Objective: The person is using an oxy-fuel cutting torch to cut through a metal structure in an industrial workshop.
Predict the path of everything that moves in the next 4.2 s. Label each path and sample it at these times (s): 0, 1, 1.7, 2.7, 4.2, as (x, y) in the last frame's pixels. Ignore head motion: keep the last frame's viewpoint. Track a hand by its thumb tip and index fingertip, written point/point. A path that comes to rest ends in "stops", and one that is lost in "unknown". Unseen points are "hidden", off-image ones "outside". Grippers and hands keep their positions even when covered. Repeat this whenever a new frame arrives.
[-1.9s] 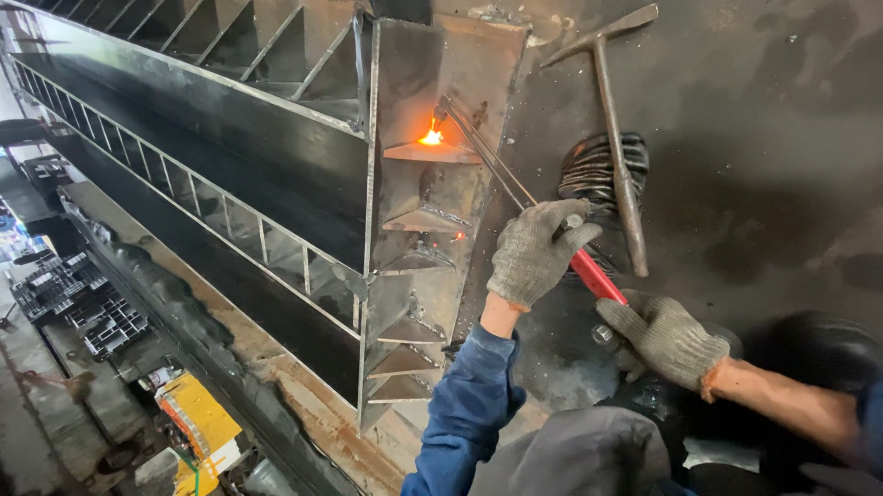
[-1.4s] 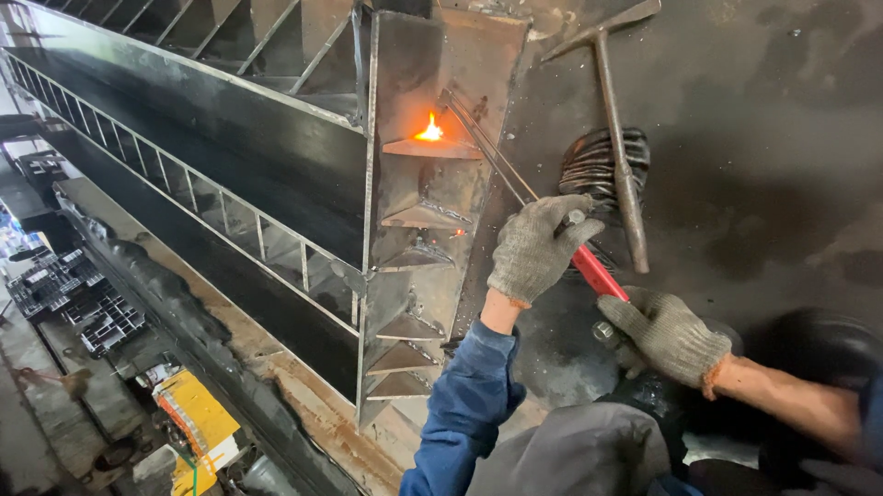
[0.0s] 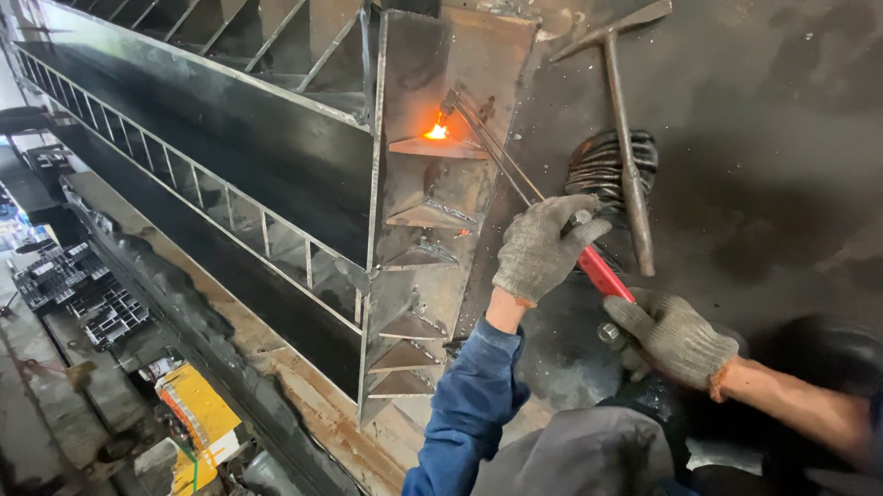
right hand: (603, 301)/(608, 320) (605, 301)/(612, 317) (608, 301)/(614, 305) (608, 302)/(616, 303) (608, 305)/(619, 317)

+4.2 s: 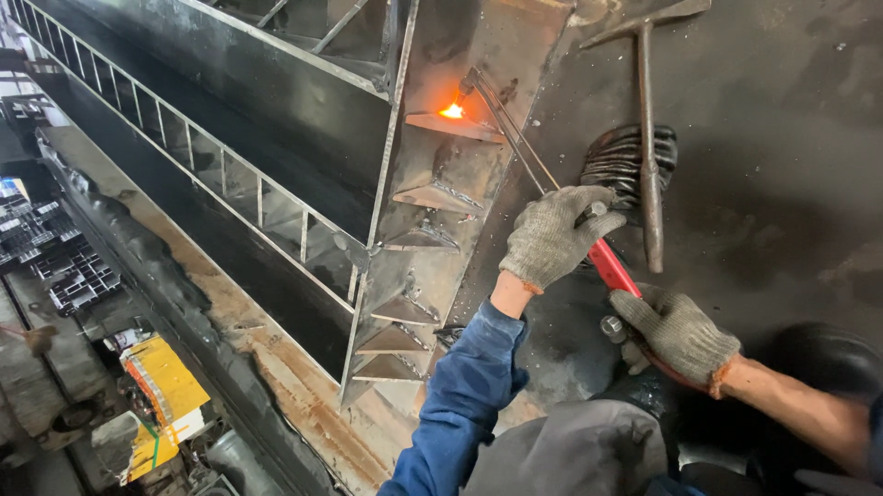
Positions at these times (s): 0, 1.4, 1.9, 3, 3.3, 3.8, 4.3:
right hand: (608, 294)/(615, 308) (620, 295)/(613, 298) (615, 298)/(614, 317) (612, 298)/(616, 312) (612, 300)/(617, 319) (613, 300)/(621, 325) (616, 299)/(618, 313)

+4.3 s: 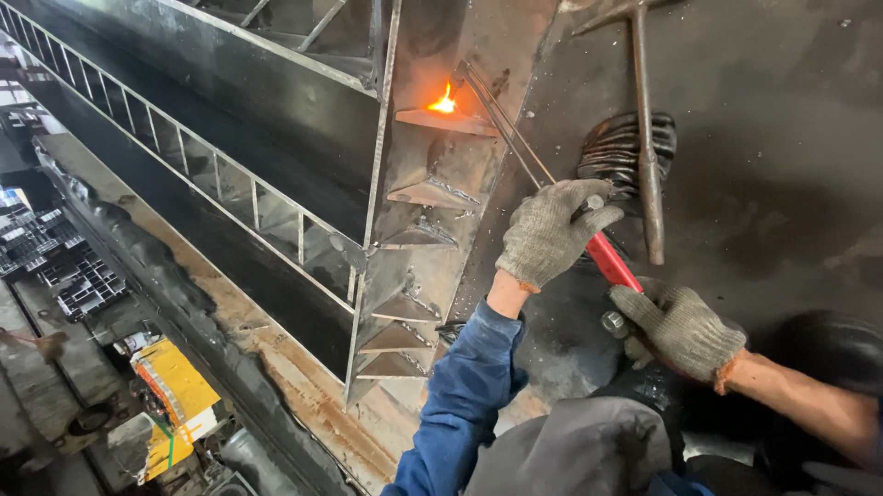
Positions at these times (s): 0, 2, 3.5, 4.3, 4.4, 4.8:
red-handled cutting torch: (585, 231) (591, 353) (587, 233) stops
left hand: (620, 216)/(608, 191) (607, 330)/(594, 317) (622, 209)/(605, 185) stops
right hand: (610, 291)/(614, 304) (620, 385)/(629, 389) (610, 290)/(611, 309) (607, 290)/(611, 318) stops

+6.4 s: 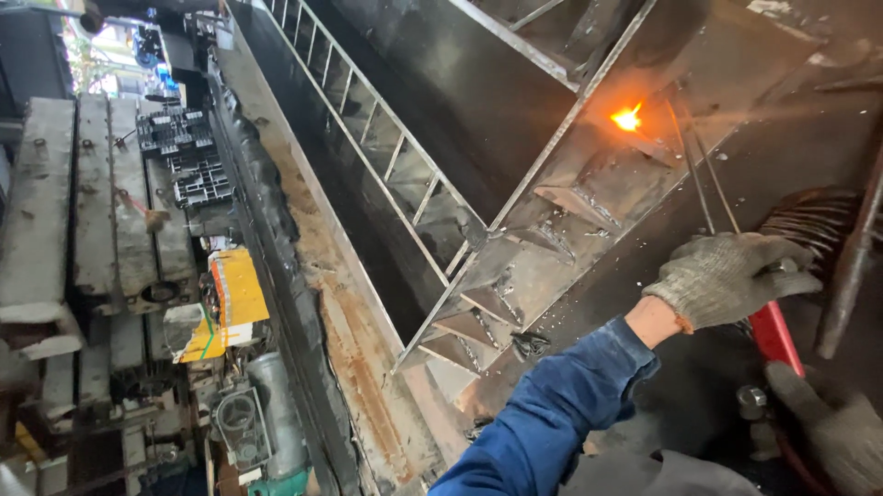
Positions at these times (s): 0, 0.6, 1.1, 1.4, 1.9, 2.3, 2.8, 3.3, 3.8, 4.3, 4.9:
red-handled cutting torch: (756, 295) (724, 302) (720, 303) stops
left hand: (817, 291)/(806, 265) (786, 301)/(778, 275) (782, 298)/(765, 266) (780, 301)/(765, 268) (776, 296)/(763, 268) (777, 296)/(763, 268) (775, 295)/(764, 267) stops
right hand: (776, 371)/(764, 385) (728, 367)/(715, 391) (718, 367)/(707, 392) (716, 369)/(705, 395) (715, 369)/(703, 400) (718, 368)/(702, 387) (718, 366)/(704, 379) (711, 370)/(708, 376) (710, 374)/(713, 373) (709, 375)/(710, 378) (712, 372)/(706, 378)

